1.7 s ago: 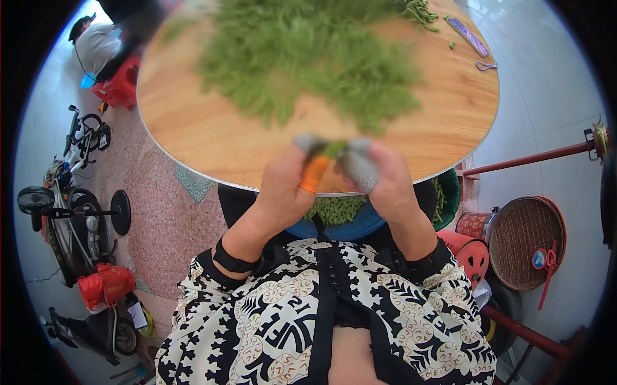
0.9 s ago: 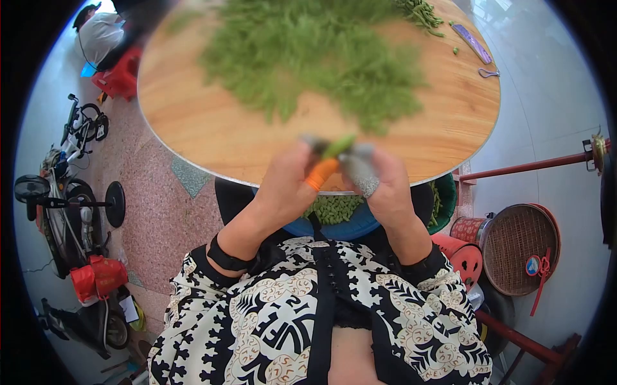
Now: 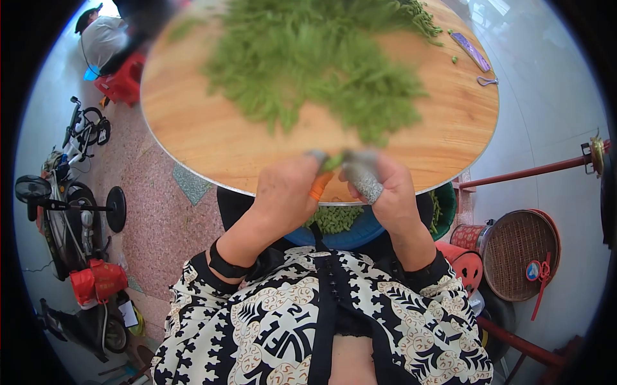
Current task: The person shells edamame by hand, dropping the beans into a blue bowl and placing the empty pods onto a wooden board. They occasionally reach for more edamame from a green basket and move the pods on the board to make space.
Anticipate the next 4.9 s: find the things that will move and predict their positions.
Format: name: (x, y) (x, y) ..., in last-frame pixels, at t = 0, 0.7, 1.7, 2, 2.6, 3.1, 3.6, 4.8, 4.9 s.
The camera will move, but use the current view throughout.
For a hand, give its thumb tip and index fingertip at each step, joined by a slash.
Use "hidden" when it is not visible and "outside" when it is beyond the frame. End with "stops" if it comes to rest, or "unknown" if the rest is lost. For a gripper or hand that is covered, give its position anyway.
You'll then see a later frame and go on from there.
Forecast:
left hand: (327, 173)/(322, 162) (329, 178)/(316, 165) (316, 167)/(320, 171) (339, 168)/(332, 161) (332, 166)/(332, 163) (329, 159)/(333, 157) (328, 157)/(334, 150) (306, 163)/(305, 158) (288, 121)/(277, 120)
right hand: (352, 175)/(344, 161) (345, 174)/(336, 169) (341, 179)/(338, 176) (341, 169)/(340, 172) (340, 169)/(338, 174) (344, 172)/(345, 171) (348, 170)/(348, 167) (465, 213)/(465, 208) (466, 205)/(467, 199)

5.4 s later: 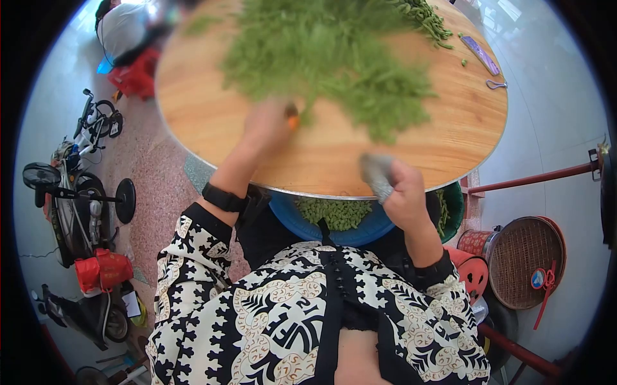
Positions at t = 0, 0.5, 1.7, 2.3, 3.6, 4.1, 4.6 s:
green edamame pod: hidden (284, 116) (335, 154) (334, 157) (330, 158) (333, 158) (442, 183)
left hand: (298, 121)/(286, 116) (298, 126)/(297, 119) (338, 165)/(329, 150) (319, 155)/(335, 176) (337, 153)/(336, 154) (338, 165)/(338, 158) (343, 212)/(352, 206)
right hand: (369, 176)/(366, 164) (344, 159)/(336, 149) (345, 160)/(341, 158) (343, 168)/(339, 162) (350, 170)/(347, 168) (350, 174)/(346, 169) (447, 190)/(445, 185)

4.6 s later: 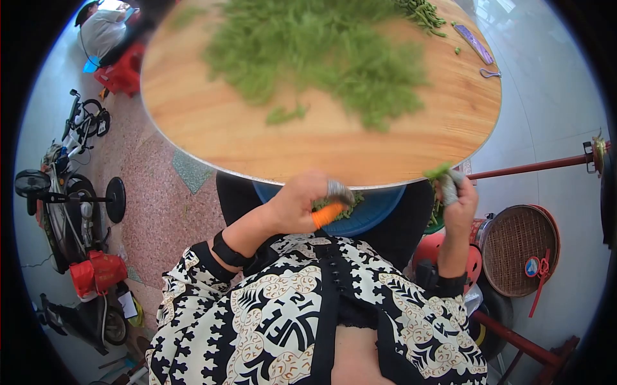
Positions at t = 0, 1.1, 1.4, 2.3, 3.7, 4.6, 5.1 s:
green edamame pod: (286, 116) (320, 127) (336, 149) (341, 153) (342, 151) stops
left hand: (337, 204)/(346, 197) (324, 128)/(318, 121) (329, 157)/(318, 148) (327, 171)/(325, 158) (335, 167)/(333, 166) (329, 163)/(323, 160) (334, 164)/(331, 164)
right hand: (443, 179)/(442, 174) (324, 153)/(316, 140) (355, 164)/(357, 157) (351, 163)/(345, 159) (346, 160)/(342, 158) (344, 159)/(339, 155) (341, 163)/(337, 158)

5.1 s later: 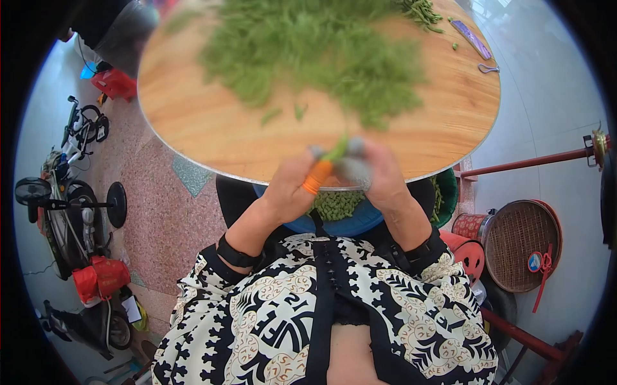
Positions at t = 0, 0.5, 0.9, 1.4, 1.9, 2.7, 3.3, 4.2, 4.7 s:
green edamame pod: (336, 150) (332, 161) (354, 178) (345, 175) (346, 156) (343, 165) (346, 165) (339, 181) hidden
left hand: (332, 166)/(329, 165) (328, 167)/(335, 164) (326, 176)/(327, 170) (334, 187)/(322, 179) (334, 177)/(328, 168) (341, 183)/(330, 176) (331, 179)/(325, 170) (331, 183)/(338, 184) (352, 226)/(359, 216)
right hand: (339, 164)/(335, 160) (347, 175)/(345, 168) (384, 186)/(380, 181) (371, 182)/(369, 178) (355, 174)/(348, 168) (349, 173)/(345, 172) (351, 179)/(342, 170) (355, 190)/(351, 182) (455, 206)/(455, 200)

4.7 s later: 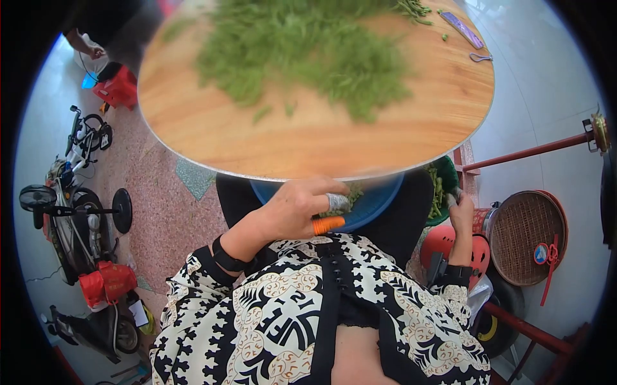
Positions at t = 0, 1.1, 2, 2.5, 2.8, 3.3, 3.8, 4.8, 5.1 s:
green edamame pod: (261, 115) (320, 145) (321, 148) (319, 147) (319, 149) (318, 153) (320, 158) (326, 160) (432, 169)
left hand: (340, 213)/(345, 203) (311, 156)/(316, 145) (316, 158)/(308, 142) (310, 159)/(302, 153) (310, 162)/(303, 156) (314, 169)/(314, 161) (316, 158)/(314, 156) (323, 169)/(330, 160) (334, 201)/(346, 196)
right hand: (453, 196)/(453, 190) (328, 144)/(323, 136) (326, 152)/(320, 151) (326, 154)/(319, 153) (323, 156)/(317, 153) (320, 163)/(318, 156) (327, 169)/(323, 165) (344, 179)/(340, 170) (436, 180)/(437, 173)

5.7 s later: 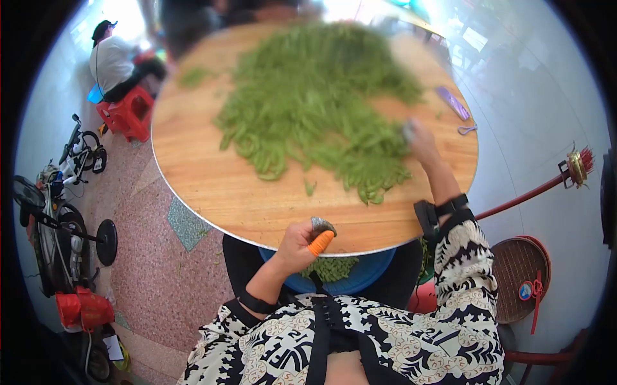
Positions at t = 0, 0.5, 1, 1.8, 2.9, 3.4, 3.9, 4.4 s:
pile of green edamame pods: (316, 104) (298, 124) (318, 140) stops
left hand: (331, 236)/(333, 235) (331, 234)/(332, 231) (311, 188)/(304, 185) (322, 183)/(310, 174) (350, 229)/(350, 233) (356, 239)/(358, 233) (353, 244)/(345, 233) (348, 232)/(358, 244)
right hand: (407, 130)/(404, 126) (333, 160)/(331, 154) (339, 238)/(331, 231) (380, 237)/(376, 228) (367, 233)/(360, 224) (360, 240)/(357, 228) (367, 239)/(363, 235) (369, 242)/(362, 236)

